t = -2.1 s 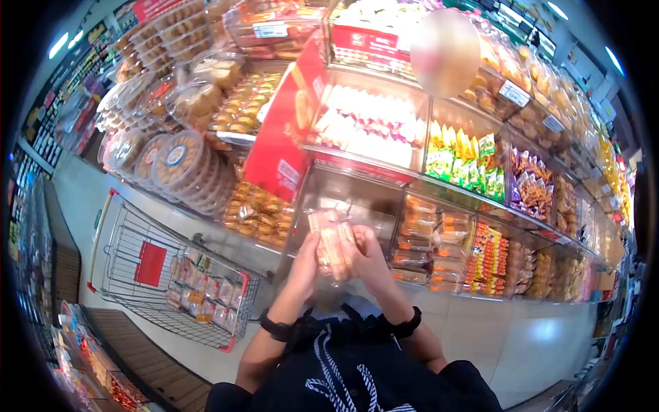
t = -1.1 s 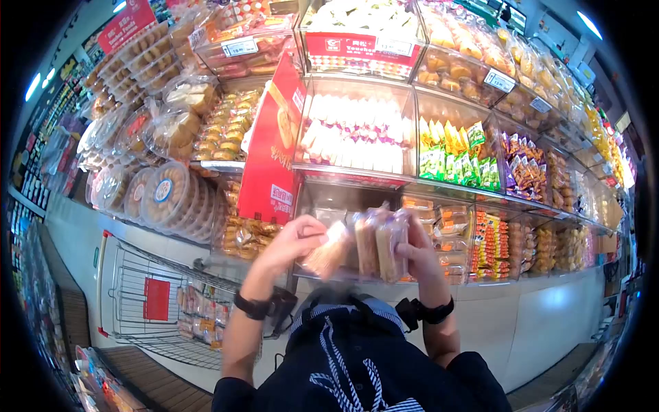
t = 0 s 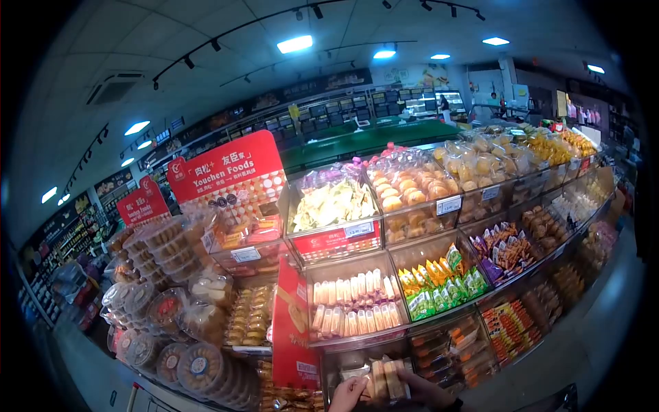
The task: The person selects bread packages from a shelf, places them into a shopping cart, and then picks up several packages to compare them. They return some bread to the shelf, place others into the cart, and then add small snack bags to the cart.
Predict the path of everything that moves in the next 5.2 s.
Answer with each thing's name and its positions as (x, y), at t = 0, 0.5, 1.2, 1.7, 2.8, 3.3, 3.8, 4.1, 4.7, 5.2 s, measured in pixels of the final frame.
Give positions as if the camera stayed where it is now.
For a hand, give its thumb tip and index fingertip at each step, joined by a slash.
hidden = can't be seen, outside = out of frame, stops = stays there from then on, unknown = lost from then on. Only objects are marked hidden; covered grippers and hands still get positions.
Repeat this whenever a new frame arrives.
bunch of wrapped bread packs: (381, 379) (414, 375) (400, 375) (398, 373) (397, 379) (378, 372) (370, 374) (354, 377) (334, 381) (324, 388)
left hand: (363, 380)/(364, 378) (232, 391)/(233, 391) (249, 394)/(247, 391) (259, 396)/(254, 390) outside/(381, 408) (353, 369)/(351, 358) (342, 379)/(342, 367) (354, 386)/(339, 364) (331, 387)/(316, 371) (331, 389)/(319, 376)
right hand: (398, 392)/(391, 370) (429, 364)/(410, 368) (407, 372)/(406, 360) (411, 371)/(399, 362) (404, 374)/(390, 368) (393, 362)/(374, 357) (393, 354)/(376, 353) (363, 368)/(352, 360) (338, 369)/(328, 359) (326, 375)/(326, 359)

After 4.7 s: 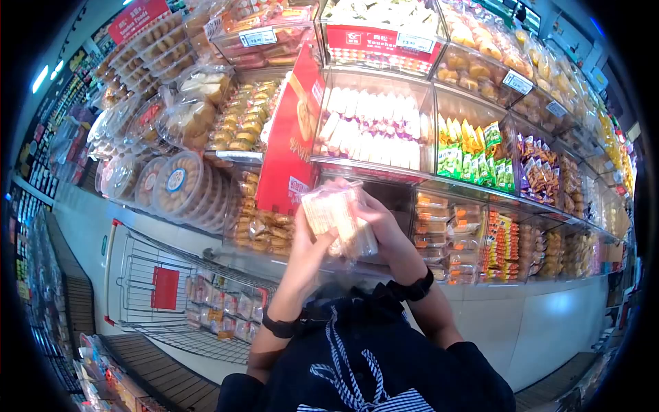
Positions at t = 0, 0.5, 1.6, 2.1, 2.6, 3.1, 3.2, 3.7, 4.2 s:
bunch of wrapped bread packs: (338, 218) (322, 226) (292, 204) (293, 207) (296, 210) (294, 213) (292, 216) (329, 218) (350, 219)
left hand: (334, 227)/(316, 197) (332, 230)/(318, 205) (279, 227)/(291, 188) (280, 234)/(291, 190) (287, 239)/(294, 194) (296, 239)/(294, 205) (302, 237)/(297, 207) (299, 214)/(318, 204) (346, 232)/(337, 203)
right hand: (351, 203)/(337, 183) (332, 207)/(334, 183) (325, 225)/(333, 171) (328, 221)/(326, 202) (331, 206)/(328, 197) (325, 227)/(324, 185) (331, 218)/(337, 171) (320, 254)/(340, 188) (354, 231)/(340, 209)

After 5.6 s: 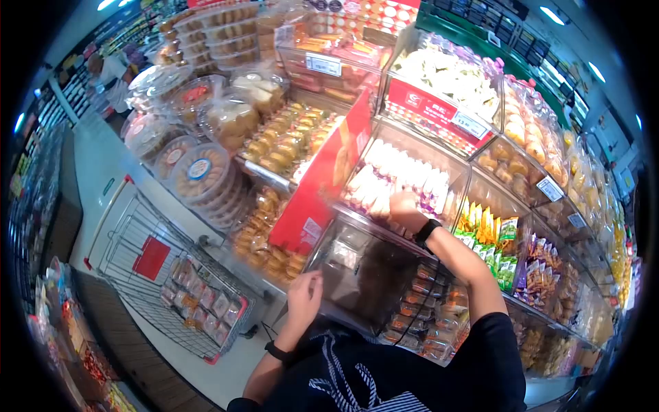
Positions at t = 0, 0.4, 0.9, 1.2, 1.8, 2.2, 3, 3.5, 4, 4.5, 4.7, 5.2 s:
bunch of wrapped bread packs: (385, 204) (405, 212) hidden hidden hidden hidden hidden hidden hidden hidden hidden hidden
bunch of wrapped bread packs: hidden (171, 294) (171, 294) (171, 294) (171, 294) (172, 296) (177, 297) (173, 297) (175, 296) (184, 307) (208, 305) (334, 315)
left hand: (321, 281)/(319, 275) (261, 327)/(259, 320) (195, 340)/(189, 338) (176, 342)/(173, 346) (186, 345)/(185, 344) (188, 346)/(186, 345) (183, 343)/(183, 341) (185, 345)/(185, 343) (184, 345)/(184, 344) (167, 318)/(157, 305) (184, 323)/(178, 300) (330, 338)/(316, 302)
right hand: (395, 212)/(397, 203) (412, 207)/(408, 179) (264, 240)/(283, 199) (117, 300)/(114, 283) (178, 275)/(168, 266) (160, 293)/(166, 291) (167, 310)/(165, 299) (166, 310)/(160, 297) (168, 302)/(167, 292) (163, 304)/(163, 296) (184, 305)/(187, 293) (339, 342)/(340, 297)

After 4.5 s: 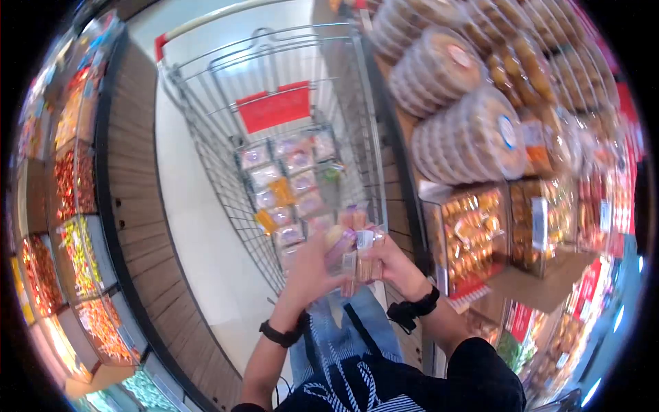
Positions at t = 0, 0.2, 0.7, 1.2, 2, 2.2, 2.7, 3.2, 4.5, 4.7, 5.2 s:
bunch of wrapped bread packs: (354, 250) (420, 291) (489, 356) (515, 355) (525, 346) (522, 351) (529, 352) (521, 355) (524, 351) (521, 349) (526, 360)
left hand: (352, 278)/(322, 228) (424, 330)/(407, 273) (495, 378)/(504, 351) (526, 366)/(531, 353) (538, 358)/(542, 345) (540, 352)/(536, 348) (538, 366)/(549, 341) (541, 353)/(538, 344) (542, 348)/(548, 334) (530, 364)/(547, 346) (540, 372)/(545, 358)
right hand: (362, 253)/(357, 231) (439, 305)/(434, 279) (502, 384)/(513, 355) (515, 387)/(527, 371) (531, 374)/(537, 356) (527, 379)/(537, 377) (523, 396)/(538, 377) (519, 392)/(533, 377) (534, 373)/(540, 351) (530, 370)/(534, 349) (537, 379)/(542, 358)

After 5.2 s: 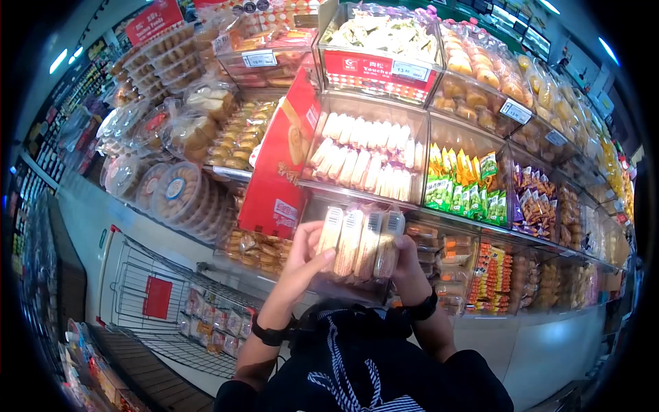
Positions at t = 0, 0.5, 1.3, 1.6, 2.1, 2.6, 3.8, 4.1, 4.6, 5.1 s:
bunch of wrapped bread packs: (359, 243) (360, 237) (356, 240) (356, 241) (355, 250) (361, 240) (400, 173) (399, 180) stops
left hand: (333, 249)/(328, 226) (325, 236)/(325, 217) (354, 268)/(328, 215) (352, 266)/(326, 215) (360, 277)/(330, 229) (374, 279)/(338, 221) (413, 187)/(390, 151) (414, 175)/(382, 154) (396, 221)/(385, 191) (224, 357)/(216, 354)
right hand: (398, 237)/(363, 214) (394, 239)/(372, 216) (379, 259)/(367, 214) (380, 261)/(364, 214) (372, 267)/(358, 228) (372, 265)/(370, 221) (460, 261)/(450, 234) (457, 272)/(444, 248) (423, 282)/(414, 270) (221, 314)/(217, 297)

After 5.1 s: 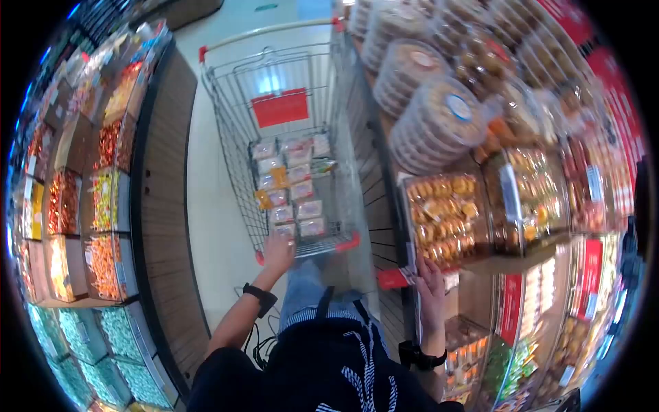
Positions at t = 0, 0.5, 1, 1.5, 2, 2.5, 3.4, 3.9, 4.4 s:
single wrapped bread pack: hidden (286, 126) (298, 131) (301, 125) (459, 245) (528, 354) (564, 338) (554, 323) (569, 340)
left hand: (295, 247)/(289, 234) (246, 209)/(236, 206) (245, 215)/(238, 208) (244, 203)/(231, 200) (428, 249)/(429, 242) (507, 354)/(516, 336) (563, 322)/(556, 323) (549, 316)/(546, 312) (573, 324)/(572, 317)
right hand: (418, 278)/(425, 256) (295, 172)/(301, 156) (297, 142)/(306, 136) (318, 161)/(323, 143) (412, 291)/(434, 282) (508, 365)/(500, 360) (533, 364)/(531, 364) (528, 348)/(529, 354) (530, 351)/(532, 356)

